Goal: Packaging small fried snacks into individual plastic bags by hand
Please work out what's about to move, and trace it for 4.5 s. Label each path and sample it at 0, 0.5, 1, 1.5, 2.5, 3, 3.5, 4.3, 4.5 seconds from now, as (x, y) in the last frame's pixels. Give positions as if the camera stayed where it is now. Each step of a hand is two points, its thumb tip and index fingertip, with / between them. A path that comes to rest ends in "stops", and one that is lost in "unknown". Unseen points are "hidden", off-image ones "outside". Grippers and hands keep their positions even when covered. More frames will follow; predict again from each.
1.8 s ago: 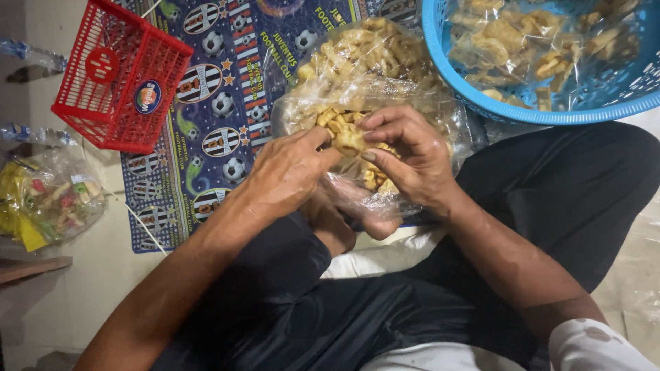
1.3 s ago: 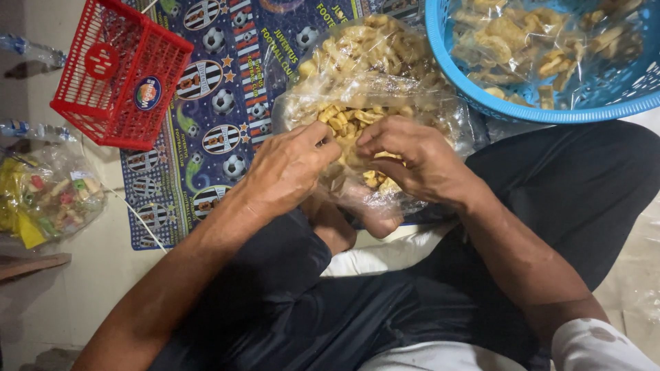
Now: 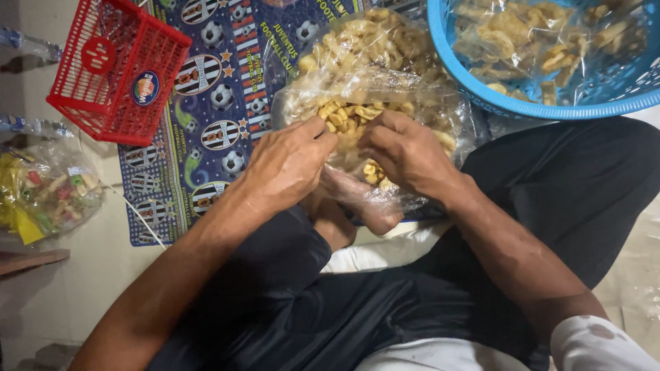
small clear bag of fried snacks: (346, 149) (335, 121) (315, 106) (306, 105) (339, 131) (354, 154) (346, 154) (325, 173) (324, 172)
golden fried snack piece: hidden hidden hidden hidden (344, 133) (358, 141) hidden hidden hidden
left hand: (326, 153)/(325, 156) (318, 136)/(321, 143) (287, 123)/(290, 127) (279, 120)/(285, 130) (315, 132)/(320, 144) (340, 157)/(349, 157) (328, 158)/(339, 154) (321, 150)/(329, 150) (322, 143)/(331, 143)
right hand: (365, 154)/(362, 148) (383, 108)/(382, 90) (353, 152)/(351, 144) (321, 147)/(323, 146) (366, 136)/(358, 128) (368, 143)/(368, 133) (363, 132)/(373, 134) (338, 160)/(332, 141) (338, 166)/(334, 142)

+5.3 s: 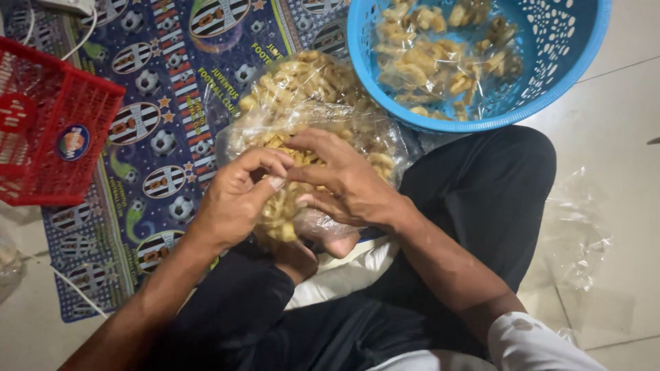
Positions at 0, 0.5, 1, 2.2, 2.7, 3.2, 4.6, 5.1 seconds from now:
small clear bag of fried snacks: (280, 211) (297, 202) (314, 198) (400, 23) (420, 56) (422, 68) stops
bunch of empty clear plastic bags: (575, 227) (575, 227) (575, 227) (575, 227) (575, 227) (575, 227) (575, 227) (584, 237)
left hand: (284, 176)/(285, 173) (291, 169)/(294, 164) (305, 185)/(299, 138) (292, 180)/(284, 145) (296, 193)/(298, 164) (317, 205)/(324, 183) (374, 302)/(379, 278) (365, 297)/(373, 270)
right hand: (294, 200)/(284, 179) (300, 175)/(301, 170) (311, 166)/(309, 164) (442, 31)/(439, 35) (461, 27)/(466, 14) (454, 28)/(457, 17) (553, 186)/(556, 185) (538, 196)/(535, 213)

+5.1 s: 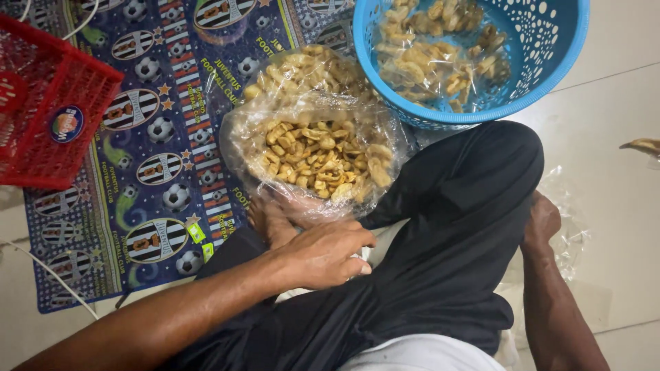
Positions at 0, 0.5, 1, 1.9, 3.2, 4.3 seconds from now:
small clear plastic bag: hidden (552, 201) (561, 211) (605, 238) (448, 259) (424, 259)
bunch of empty clear plastic bags: (565, 227) (536, 237) (544, 244) (596, 286) (483, 362) (471, 337)
left hand: (366, 270)/(373, 247) (361, 263)/(362, 248) (335, 239)/(348, 222) outside/(290, 347) (389, 267)/(394, 269) (373, 255)/(379, 257)
right hand: (523, 192)/(520, 208) (556, 194)/(554, 190) (593, 194)/(587, 196) outside/(652, 229) (501, 281)/(500, 232) (510, 254)/(525, 235)

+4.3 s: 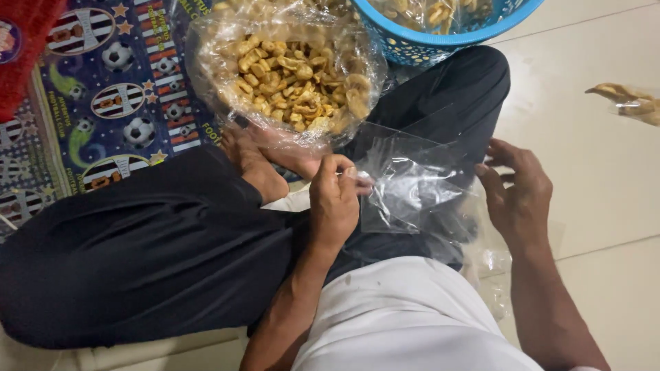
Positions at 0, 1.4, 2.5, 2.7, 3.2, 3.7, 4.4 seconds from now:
small clear plastic bag: (397, 170) (390, 151) (388, 130) (393, 129) (388, 145) (360, 139) (322, 147)
bunch of empty clear plastic bags: (438, 201) (439, 199) (478, 180) (505, 193) (497, 214) stops
left hand: (347, 168)/(352, 170) (351, 161)/(354, 160) (329, 157)/(330, 156) (333, 156)/(332, 158) (348, 164)/(346, 165) (320, 158)/(307, 142) (316, 108)/(312, 116)
right hand: (478, 164)/(493, 142) (453, 175)/(458, 171) (496, 157)/(504, 157) (533, 166)/(536, 169) (457, 143)/(498, 102) (393, 124)/(401, 120) (338, 118)/(340, 115)

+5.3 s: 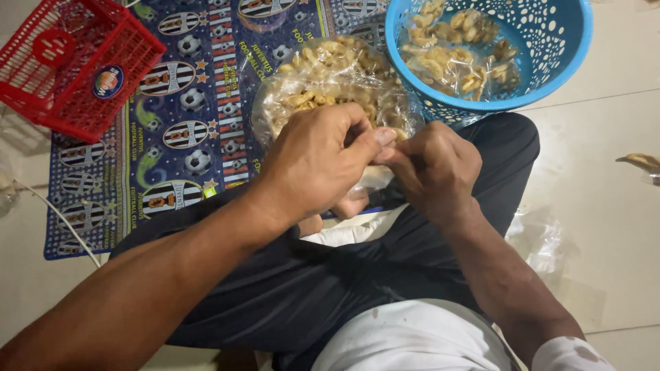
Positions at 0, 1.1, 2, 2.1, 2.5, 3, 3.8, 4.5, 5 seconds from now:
small clear plastic bag: (373, 173) (366, 152) (384, 183) (385, 183) (379, 127) (370, 138) (396, 149) (400, 126) (410, 127)
left hand: (391, 131)/(364, 157) (364, 135)/(363, 124) (408, 148)/(394, 147) (401, 150)/(393, 147) (369, 187)/(381, 178) (368, 190)/(357, 186) (397, 165)/(411, 142) (379, 138)/(405, 95) (384, 159)/(405, 158)
right hand: (383, 146)/(408, 156) (380, 142)/(379, 132) (394, 162)/(401, 136) (398, 162)/(406, 133) (399, 151)/(402, 143) (396, 155)/(396, 149) (423, 121)/(419, 128) (456, 123)/(427, 123) (453, 117)/(441, 127)

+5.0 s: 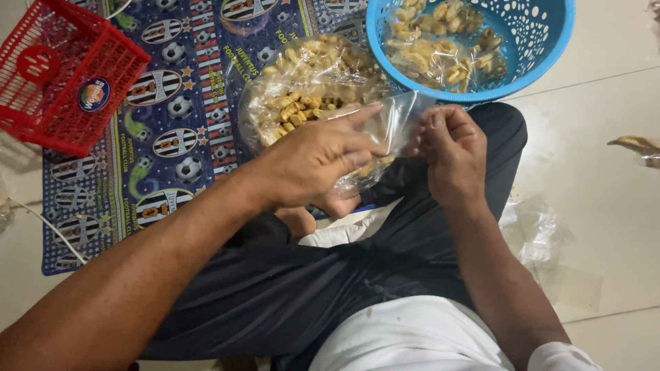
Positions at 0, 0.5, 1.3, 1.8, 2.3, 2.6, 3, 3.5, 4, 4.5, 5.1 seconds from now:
small clear plastic bag: (392, 124) (356, 108) (305, 91) (301, 97) (328, 126) (334, 127) (323, 125) (326, 122) (306, 108) (292, 107) (290, 105)
left hand: (366, 158)/(387, 156) (325, 115)/(324, 123) (283, 107)/(295, 113) (289, 131)/(295, 126) (310, 136)/(308, 142) (318, 141)/(316, 146) (314, 127)/(313, 133) (299, 130)/(318, 131) (276, 106)/(291, 115) (275, 111)/(292, 111) (257, 106)/(274, 114)
right hand: (435, 112)/(425, 122) (392, 120)/(398, 120) (337, 146)/(330, 125) (354, 131)/(351, 124) (373, 117)/(371, 111) (356, 123)/(353, 111) (331, 129)/(329, 122) (331, 149)/(329, 129) (347, 102)/(344, 105) (317, 134)/(317, 124) (336, 126)/(337, 103)

